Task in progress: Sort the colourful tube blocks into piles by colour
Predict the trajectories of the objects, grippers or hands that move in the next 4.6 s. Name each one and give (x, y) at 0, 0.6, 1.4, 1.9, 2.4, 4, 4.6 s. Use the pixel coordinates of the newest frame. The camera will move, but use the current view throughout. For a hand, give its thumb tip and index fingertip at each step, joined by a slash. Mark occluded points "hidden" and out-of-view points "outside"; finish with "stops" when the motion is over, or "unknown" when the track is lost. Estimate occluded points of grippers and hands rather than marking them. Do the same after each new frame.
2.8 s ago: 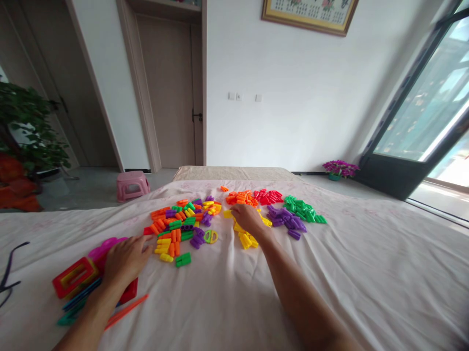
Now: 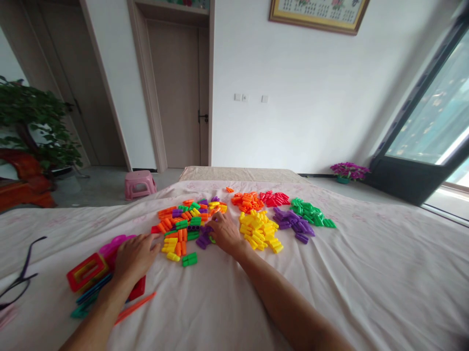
purple tube block: hidden (212, 221) (223, 217) hidden hidden hidden hidden
left hand: (159, 243)/(158, 237) (179, 235)/(179, 222) (192, 245)/(193, 238) (157, 239)/(154, 234) (161, 243)/(157, 240) unknown
right hand: (211, 233)/(206, 225) (206, 219)/(206, 226) (222, 210)/(222, 214) (293, 208)/(290, 211) (274, 200)/(270, 196) (294, 213)/(292, 215) (243, 214)/(237, 212)

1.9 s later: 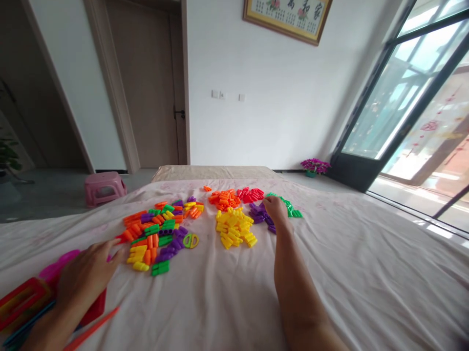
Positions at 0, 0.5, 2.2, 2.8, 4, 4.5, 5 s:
purple tube block: hidden hidden (179, 236) (179, 236) (214, 208) hidden hidden
right hand: (266, 202)/(263, 205) (248, 196)/(244, 193) (266, 207)/(264, 209) (217, 212)/(212, 210) (219, 206)/(215, 208) (273, 204)/(269, 204) (191, 231)/(185, 232)

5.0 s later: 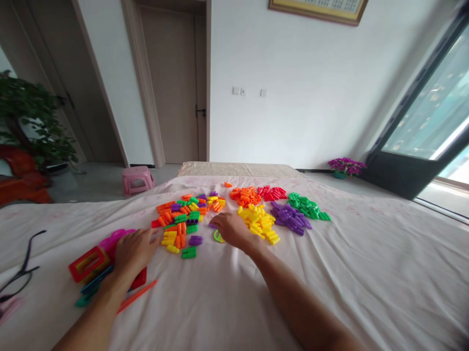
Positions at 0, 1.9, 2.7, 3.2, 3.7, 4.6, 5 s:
purple double tube block: (195, 241) (279, 209) hidden hidden hidden hidden hidden
small purple tube block: (212, 225) (212, 225) (210, 223) (281, 207) hidden hidden hidden
dark purple tube block: (192, 222) (192, 222) (192, 222) (192, 222) (192, 222) (236, 203) hidden
left hand: (160, 236)/(157, 233) (115, 217)/(113, 216) unknown
right hand: (216, 223)/(211, 224) (288, 211)/(282, 210) (212, 225)/(212, 224) (281, 207)/(280, 205) (265, 211)/(259, 208) (239, 203)/(237, 199) (289, 201)/(287, 205)

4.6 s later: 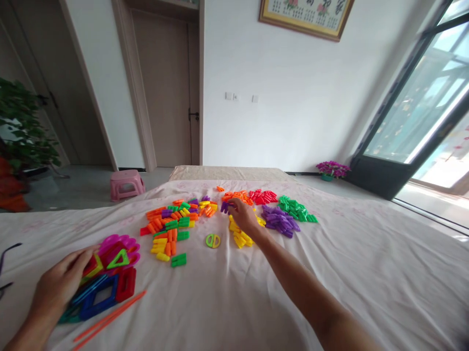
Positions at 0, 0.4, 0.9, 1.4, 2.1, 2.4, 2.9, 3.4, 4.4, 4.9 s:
orange tube block: (209, 213) (209, 213) (209, 213) (204, 213) (237, 193) hidden hidden hidden hidden hidden
yellow tube block: hidden hidden hidden hidden (212, 207) (212, 207) (213, 211) (236, 212) hidden hidden
orange tube block: hidden hidden hidden hidden (212, 203) (212, 203) (212, 203) (212, 203) (214, 202) (224, 198)
right hand: (230, 208)/(227, 203) (277, 204)/(276, 208) (229, 209)/(224, 207) (205, 216)/(204, 211) (238, 192)/(237, 189) (221, 203)/(217, 200) (214, 215)/(212, 213) (240, 213)/(239, 209) (214, 208)/(213, 205) (228, 201)/(223, 195)

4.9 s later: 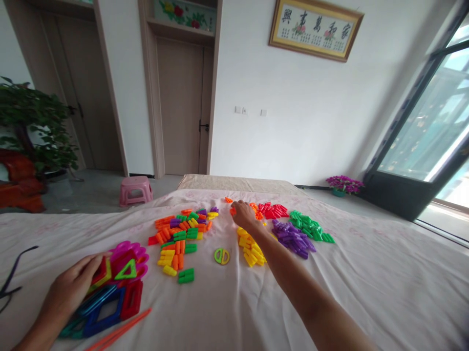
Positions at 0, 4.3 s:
left hand: (98, 258)/(104, 258) (211, 219)/(210, 214)
right hand: (238, 214)/(233, 207) (227, 268)/(219, 255)

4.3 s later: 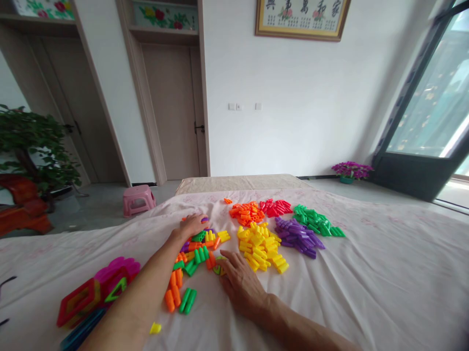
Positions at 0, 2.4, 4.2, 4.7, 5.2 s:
yellow tube block: (224, 236) (256, 236) hidden hidden hidden
small orange tube block: hidden (227, 260) (251, 204) hidden hidden
right hand: (225, 278)/(215, 265) (255, 243)/(254, 227) (250, 205)/(250, 196) (215, 232)/(206, 225) (208, 237)/(203, 232)

